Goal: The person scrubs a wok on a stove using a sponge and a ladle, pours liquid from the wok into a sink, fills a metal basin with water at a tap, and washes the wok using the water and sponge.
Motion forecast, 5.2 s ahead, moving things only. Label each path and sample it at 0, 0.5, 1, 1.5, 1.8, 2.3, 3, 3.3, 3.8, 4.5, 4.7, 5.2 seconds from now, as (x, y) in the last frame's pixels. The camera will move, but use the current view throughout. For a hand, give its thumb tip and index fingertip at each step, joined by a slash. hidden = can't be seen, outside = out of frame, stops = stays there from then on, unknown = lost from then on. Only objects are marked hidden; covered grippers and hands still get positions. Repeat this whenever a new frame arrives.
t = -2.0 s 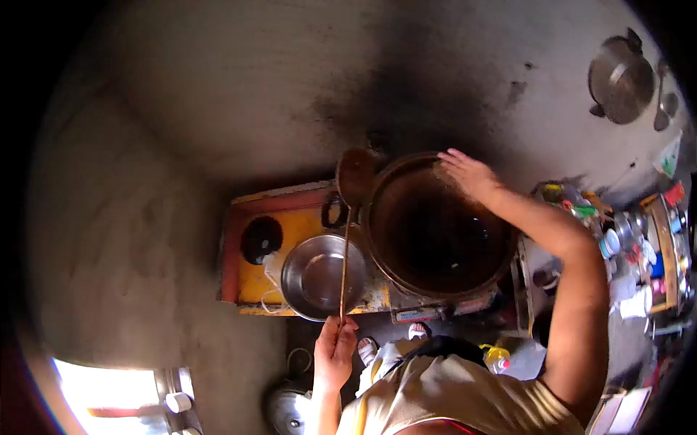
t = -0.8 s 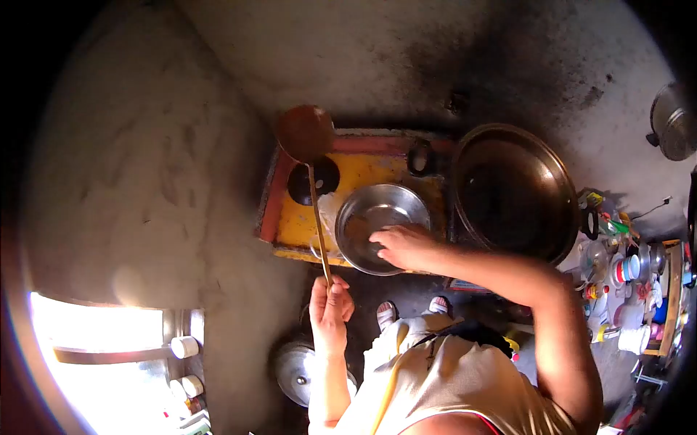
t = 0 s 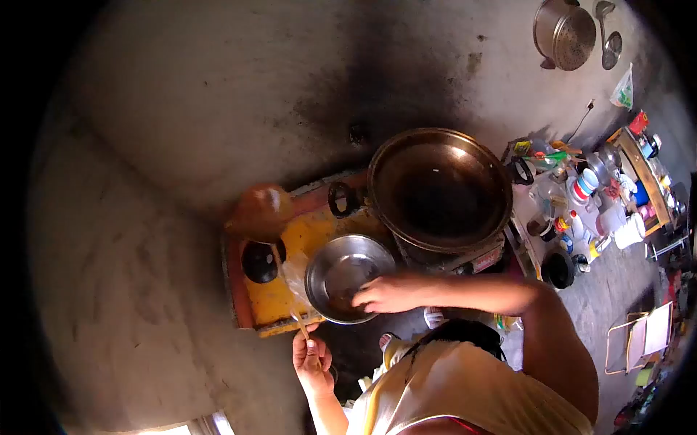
large two-handled metal wok: (440, 190) (440, 190) (434, 196) (437, 193) (437, 196) (431, 236) (410, 408) outside outside (381, 422) (381, 393) (417, 260)
long-handled metal ladle: (276, 252) (347, 300) (358, 303) stops
left hand: (309, 341)/(311, 330) (346, 362)/(352, 357) (331, 338)/(324, 333) (333, 199)/(337, 190) (324, 199)/(328, 191) (306, 327)/(310, 308) outside outside outside outside outside (293, 335)/(299, 327)
right hand: (371, 306)/(363, 302) (526, 187)/(521, 179) (525, 167)/(529, 157) (518, 152)/(512, 157) (518, 156)/(512, 158) (525, 150)/(515, 148) (453, 288)/(442, 291) (429, 372)/(415, 376) (408, 383)/(402, 388) (416, 317)/(410, 319) (454, 278)/(448, 279) (500, 174)/(494, 171)

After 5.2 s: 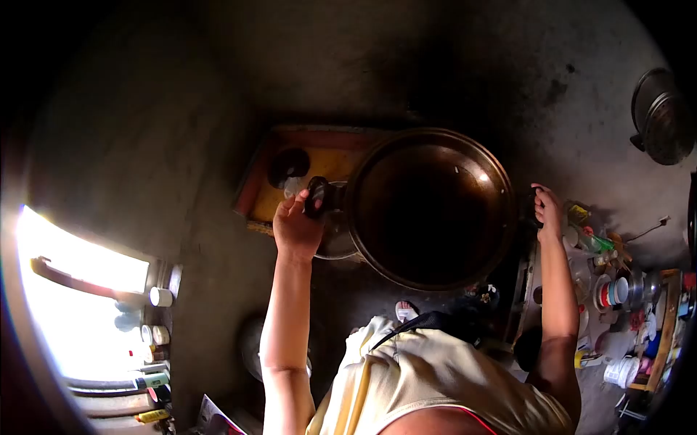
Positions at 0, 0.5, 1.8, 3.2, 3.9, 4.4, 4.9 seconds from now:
large two-handled metal wok: (431, 210) (452, 182) (461, 181) stops
tan scrubbing sponge: hidden hidden (309, 217) (391, 207) (469, 155) (469, 151) (451, 192)
left hand: (297, 195)/(306, 191) (336, 141)/(349, 138) (315, 206)/(313, 204) (359, 143)/(359, 136) (348, 164)/(351, 157) (318, 194)/(320, 186) (296, 214)/(297, 207)
right hand: (539, 189)/(536, 185) (549, 188)/(545, 184) (564, 205)/(567, 194) (403, 196)/(404, 199) (479, 148)/(477, 142) (474, 142)/(472, 145) (460, 179)/(458, 178)

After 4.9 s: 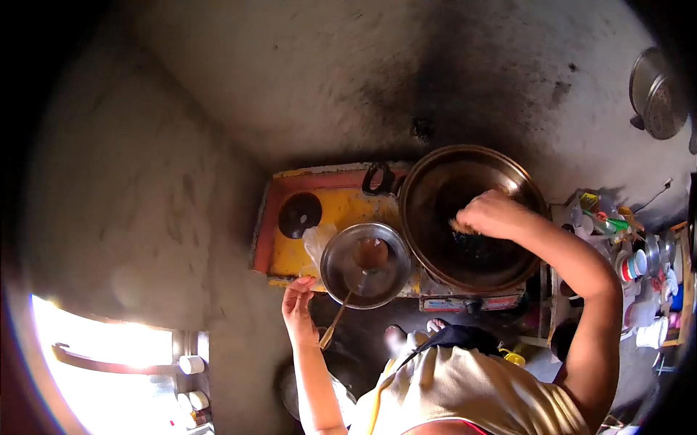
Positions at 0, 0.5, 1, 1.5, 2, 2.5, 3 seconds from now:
large two-handled metal wok: (474, 219) (474, 219) (474, 219) (479, 217) (470, 229) (413, 321) outside
tan scrubbing sponge: (462, 225) (494, 193) (442, 241) (388, 285) (388, 285) hidden hidden
left hand: (308, 289)/(307, 281) (305, 307)/(305, 300) (310, 290)/(311, 282) (358, 186)/(365, 176) (331, 217)/(339, 210) (268, 388)/(276, 377) outside
right hand: (472, 222)/(469, 220) (501, 197)/(498, 190) (467, 217)/(467, 198) (570, 228)/(572, 223) (560, 215)/(555, 221) (534, 213)/(526, 215) (381, 376)/(381, 380)

